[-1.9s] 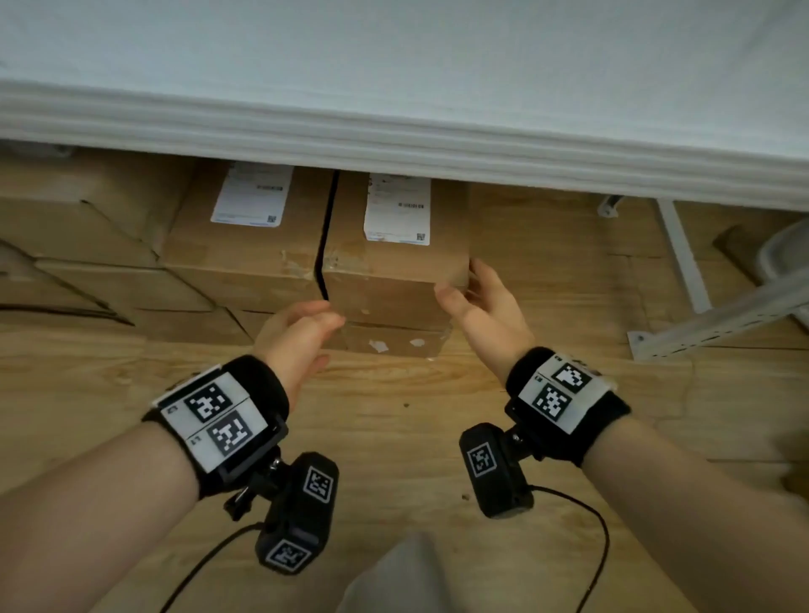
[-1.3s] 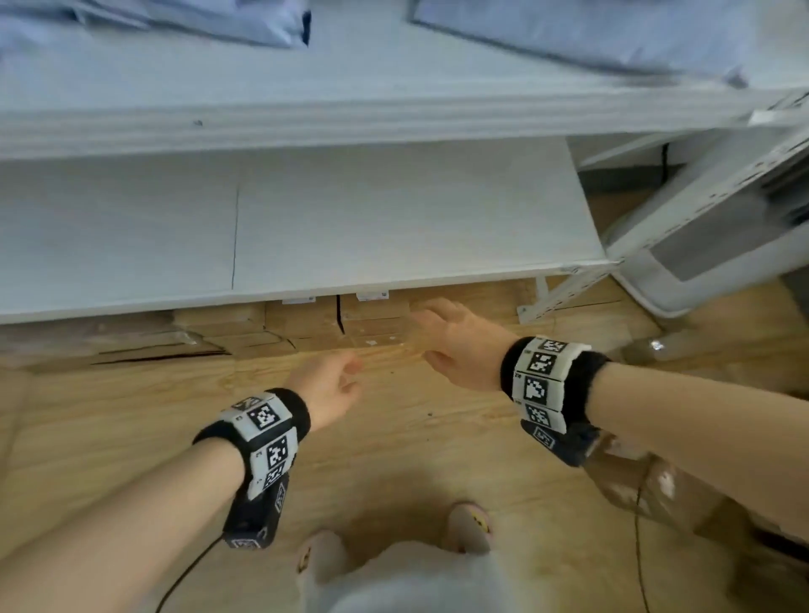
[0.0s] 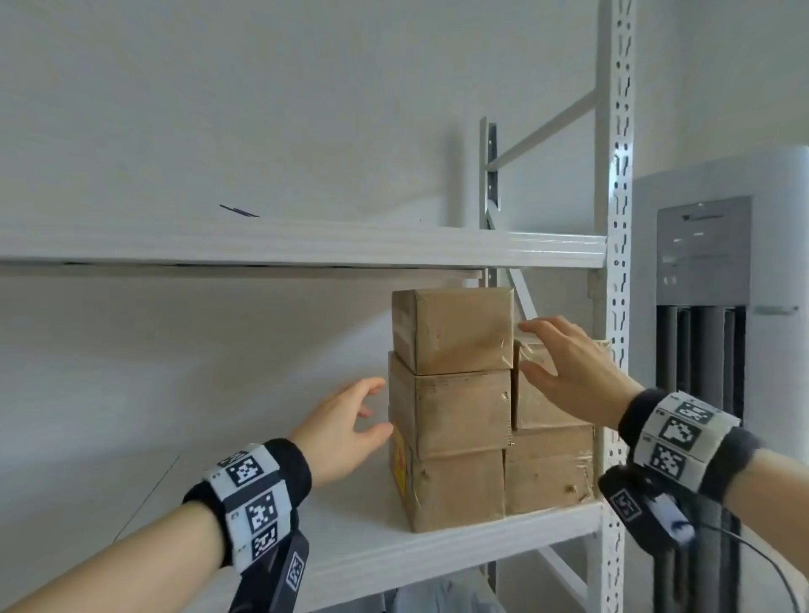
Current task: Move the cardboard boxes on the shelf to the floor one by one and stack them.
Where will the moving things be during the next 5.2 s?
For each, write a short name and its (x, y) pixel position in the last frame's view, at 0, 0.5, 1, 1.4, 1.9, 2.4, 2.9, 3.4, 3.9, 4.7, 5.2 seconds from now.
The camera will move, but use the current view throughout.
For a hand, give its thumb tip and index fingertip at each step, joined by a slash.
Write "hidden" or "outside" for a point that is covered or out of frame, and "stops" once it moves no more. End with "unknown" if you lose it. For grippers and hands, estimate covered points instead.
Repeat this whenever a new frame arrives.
small plain cardboard box: (455, 330) (461, 330) (405, 333) (393, 340) (381, 349) (271, 512) outside outside outside outside outside
left hand: (393, 418)/(389, 373) (422, 331)/(399, 321) (353, 323)/(352, 326) (335, 333)/(334, 342) (270, 324)/(316, 358) (115, 551)/(195, 538) outside outside outside outside outside
right hand: (519, 362)/(518, 324) (510, 311)/(502, 323) (464, 343)/(441, 316) (470, 306)/(469, 302) (446, 300)/(441, 305) (352, 399)/(363, 394) outside outside outside outside outside

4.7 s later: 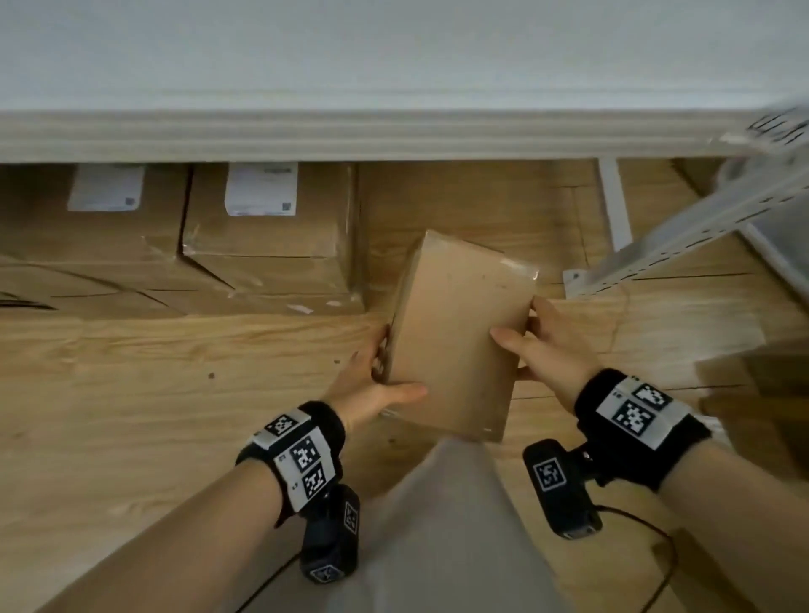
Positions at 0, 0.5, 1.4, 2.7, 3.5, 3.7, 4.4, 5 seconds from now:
small plain cardboard box: (460, 335) (438, 301) (407, 250) hidden hidden hidden hidden hidden
left hand: (430, 385)/(395, 321) (413, 356)/(406, 313) (388, 295)/(375, 301) unknown
right hand: (492, 325)/(508, 295) (457, 316)/(470, 281) (432, 256)/(451, 221) unknown

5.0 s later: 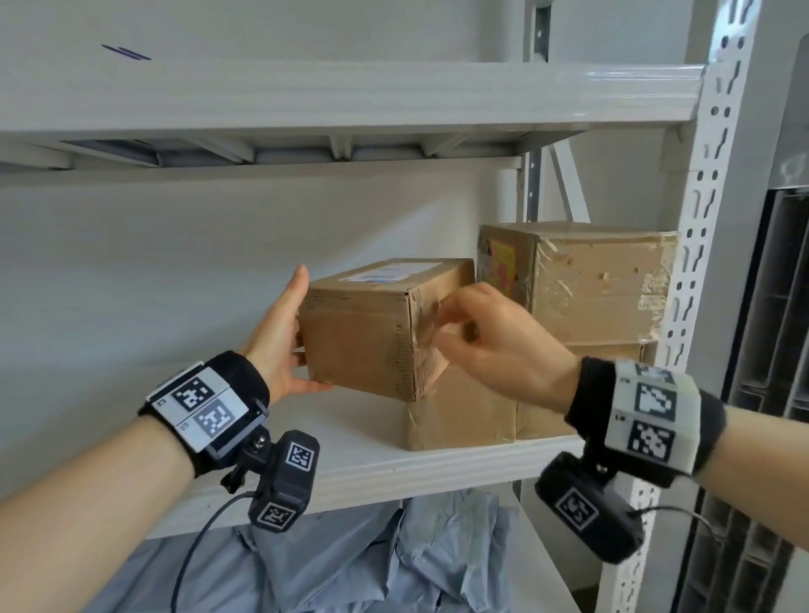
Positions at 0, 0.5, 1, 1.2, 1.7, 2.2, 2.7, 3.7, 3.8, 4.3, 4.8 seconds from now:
small cardboard box with white and blue label: (383, 327) (387, 328) (351, 334) (317, 356) outside outside outside outside outside outside outside
left hand: (313, 266)/(336, 306) (326, 286)/(331, 307) (295, 350)/(322, 348) (280, 390)/(306, 382) outside outside outside outside outside outside outside
right hand: (436, 329)/(432, 322) (428, 253)/(457, 259) (390, 260)/(414, 257) (341, 278)/(384, 247) (310, 605)/(357, 496) outside outside outside outside outside outside

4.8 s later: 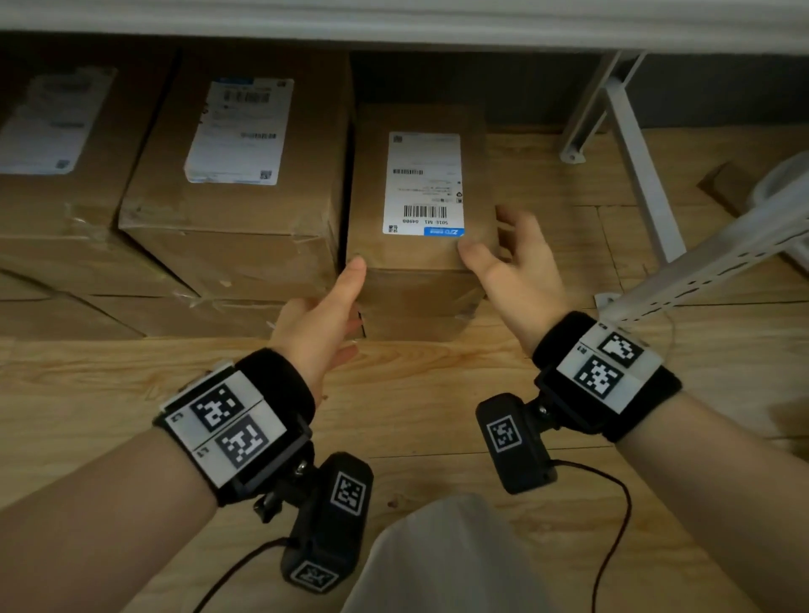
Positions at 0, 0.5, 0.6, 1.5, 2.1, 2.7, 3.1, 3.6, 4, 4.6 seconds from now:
small cardboard box with white and blue label: (421, 209) (434, 123) stops
left hand: (363, 258)/(340, 293) (369, 272)/(356, 301) (365, 309)/(344, 312) unknown
right hand: (460, 239)/(492, 207) (470, 276)/(492, 225) (489, 290)/(498, 226) unknown

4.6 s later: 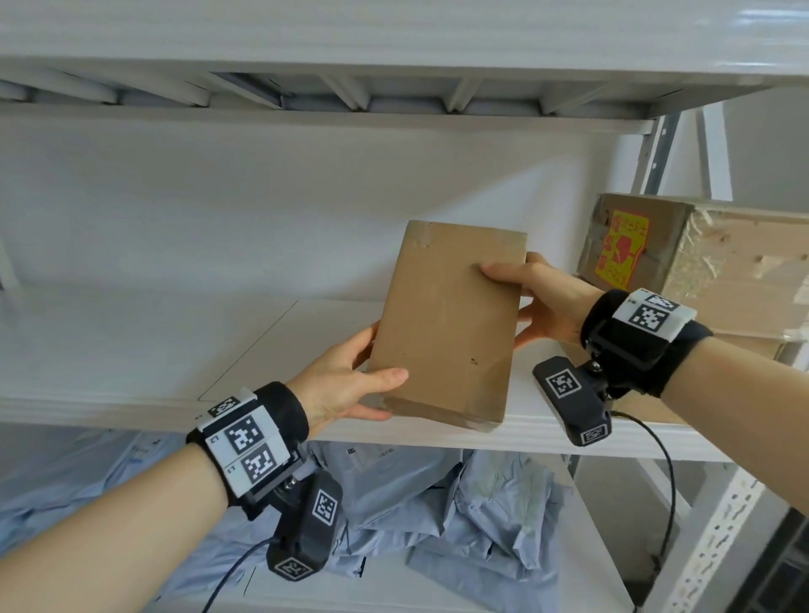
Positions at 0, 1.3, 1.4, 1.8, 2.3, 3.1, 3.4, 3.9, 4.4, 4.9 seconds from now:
small cardboard box with yellow sticker: (449, 324) outside outside outside outside outside outside outside outside outside
left hand: (409, 380)/(397, 324) outside outside outside outside outside outside outside outside outside
right hand: (479, 272)/(495, 268) outside outside outside outside outside outside outside outside outside

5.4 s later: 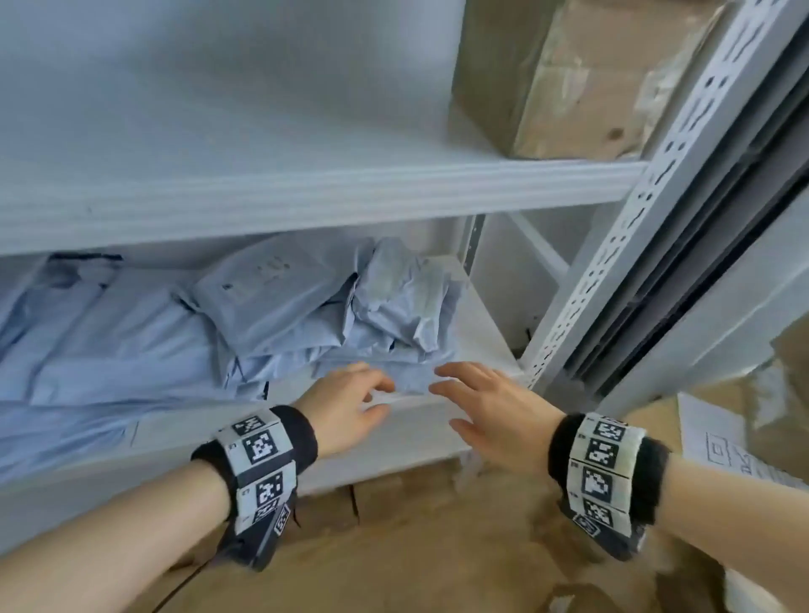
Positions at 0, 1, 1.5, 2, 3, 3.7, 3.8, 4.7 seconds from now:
larger taped cardboard box with yellow and red sticker: hidden outside outside outside outside outside outside (442, 469)
left hand: (389, 401)/(396, 386) outside outside outside outside outside outside (400, 506)/(384, 470)
right hand: (451, 417)/(426, 380) outside outside outside outside outside unknown

